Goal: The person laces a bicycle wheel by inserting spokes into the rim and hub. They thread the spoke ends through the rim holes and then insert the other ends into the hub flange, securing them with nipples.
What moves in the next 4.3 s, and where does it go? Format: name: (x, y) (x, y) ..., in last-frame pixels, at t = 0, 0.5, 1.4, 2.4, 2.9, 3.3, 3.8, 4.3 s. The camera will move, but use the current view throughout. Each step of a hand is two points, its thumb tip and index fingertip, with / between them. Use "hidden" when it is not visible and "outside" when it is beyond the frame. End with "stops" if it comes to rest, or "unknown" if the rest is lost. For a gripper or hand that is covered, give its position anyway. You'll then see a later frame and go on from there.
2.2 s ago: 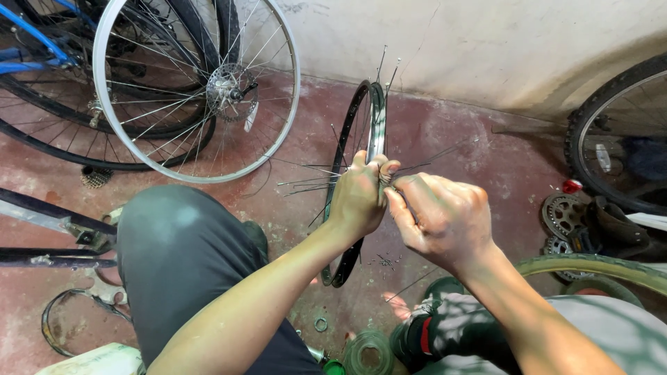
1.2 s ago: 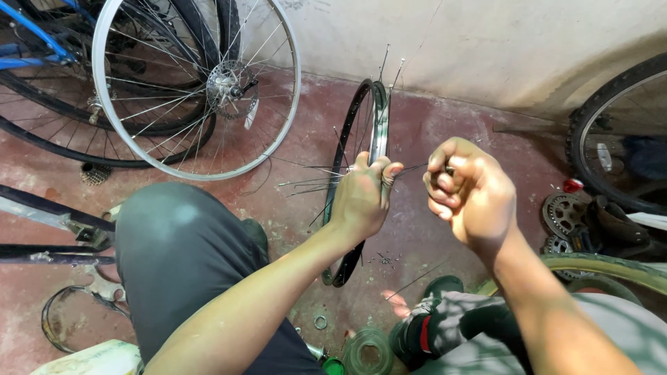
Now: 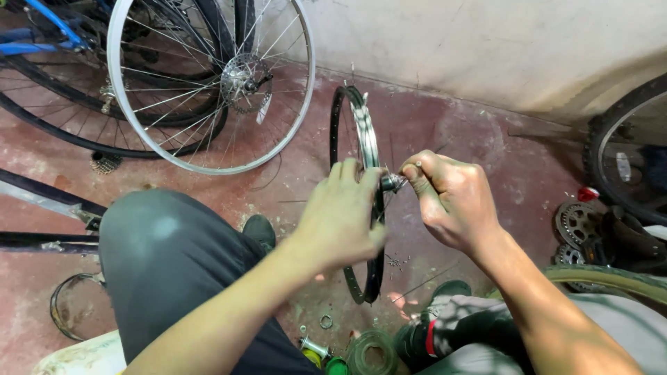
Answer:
black bicycle wheel rim with hub and loose spokes: (361, 193) (365, 211) (371, 202) stops
left hand: (372, 229)/(382, 177) (396, 212)/(377, 214) (404, 192)/(413, 204) (412, 188)/(407, 205) stops
right hand: (407, 162)/(410, 182) (405, 172)/(410, 193) (393, 193)/(391, 173) (406, 184)/(402, 179) (401, 184)/(405, 180) (406, 183)/(405, 178) (409, 184)/(400, 180) (408, 189)/(405, 180)

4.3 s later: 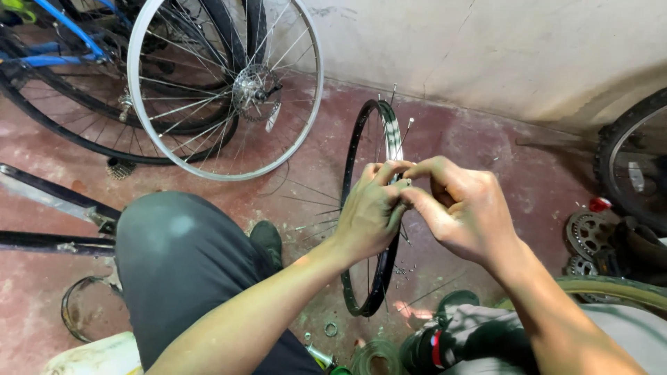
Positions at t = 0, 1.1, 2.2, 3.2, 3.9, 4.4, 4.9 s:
left hand: (418, 192)/(412, 209) (422, 194)/(408, 207) (405, 221)/(384, 157) (407, 188)/(411, 212) stops
right hand: (412, 191)/(408, 182) (462, 160)/(451, 160) (417, 172)/(416, 186) (409, 184)/(406, 191) (413, 178)/(414, 182) (410, 180)/(413, 180) (412, 179)/(408, 174)

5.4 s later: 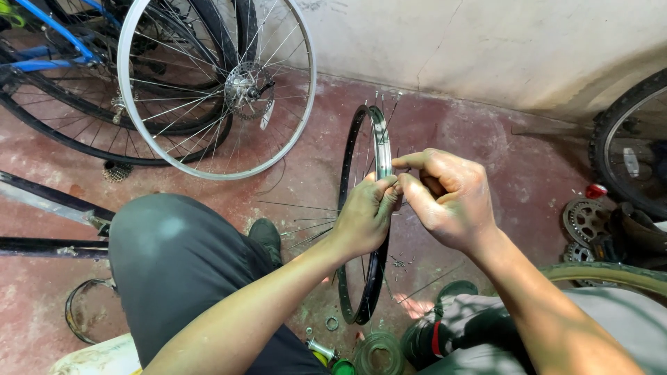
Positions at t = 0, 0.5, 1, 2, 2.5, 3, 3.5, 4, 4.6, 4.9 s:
black bicycle wheel rim with hub and loose spokes: (365, 213) (364, 213) (364, 212) (363, 213) (363, 214) (363, 214) (368, 220) (382, 191) (386, 182) (380, 192)
left hand: (399, 182)/(400, 206) (397, 184)/(400, 207) (399, 183)/(398, 208) (398, 184)/(401, 204) (398, 185)/(398, 209) (401, 184)/(398, 208) (413, 207)/(406, 230) (422, 237)/(413, 200) (398, 199)/(400, 175) (401, 187)/(408, 190)
right hand: (400, 176)/(396, 168) (396, 177)/(397, 165) (399, 172)/(403, 180) (400, 171)/(396, 174) (398, 171)/(402, 179) (431, 152)/(419, 161) (423, 140)/(425, 142) (432, 139)/(421, 147) (396, 167)/(389, 180) (401, 183)/(389, 191)

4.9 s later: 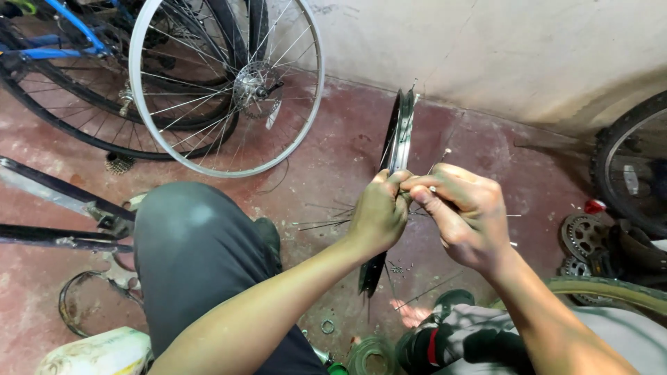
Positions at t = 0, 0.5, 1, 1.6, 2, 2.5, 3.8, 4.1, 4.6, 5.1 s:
left hand: (410, 188)/(416, 191) (412, 175)/(406, 191) (416, 178)/(406, 197) (415, 179)/(407, 197) (417, 180)/(406, 197) (416, 178)/(407, 197) (416, 180)/(405, 199) (415, 179)/(405, 199) stops
right hand: (415, 184)/(402, 191) (461, 165)/(446, 151) (429, 176)/(431, 175) (428, 180)/(426, 174) (428, 178)/(421, 173) (431, 177)/(421, 171) (456, 173)/(445, 170) (474, 154)/(470, 155) (427, 196)/(416, 187) (428, 196)/(430, 196)

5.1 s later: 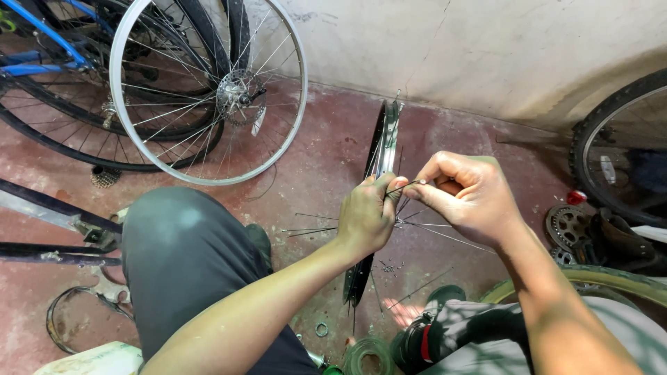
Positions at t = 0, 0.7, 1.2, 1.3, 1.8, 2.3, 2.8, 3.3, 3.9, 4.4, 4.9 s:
left hand: (401, 183)/(398, 199) (420, 205)/(412, 206) (419, 196)/(411, 206) (418, 195)/(408, 205) (417, 196)/(410, 205) (417, 195)/(410, 203) (417, 194)/(409, 204) (418, 195)/(411, 202) (418, 194)/(410, 202) (417, 195)/(411, 202) (427, 218)/(420, 224)
right hand: (413, 194)/(416, 194) (413, 193)/(419, 199) (413, 184)/(417, 178) (414, 183)/(421, 180) (412, 181)/(418, 184) (417, 181)/(414, 179) (418, 181)/(419, 175) (422, 180)/(419, 179) (417, 181)/(418, 175) (457, 144)/(449, 158) (426, 153)/(429, 154)

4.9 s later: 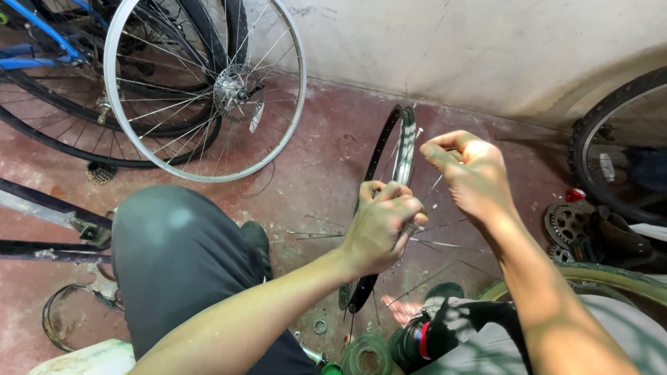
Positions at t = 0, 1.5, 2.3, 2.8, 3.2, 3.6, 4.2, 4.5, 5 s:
left hand: (426, 215)/(419, 222) (404, 189)/(415, 189) (399, 179)/(403, 202) (399, 179)/(404, 203) (399, 179)/(403, 203) (398, 179)/(403, 203) (399, 179)/(403, 203) (400, 180)/(403, 203) (401, 185)/(401, 205)
right hand: (426, 150)/(428, 151) (408, 173)/(407, 193) (432, 168)/(431, 168) (428, 168)/(424, 160) (427, 163)/(434, 162) (431, 162)/(438, 168) (434, 166)/(428, 164) (433, 162)/(439, 169) (509, 133)/(497, 146)

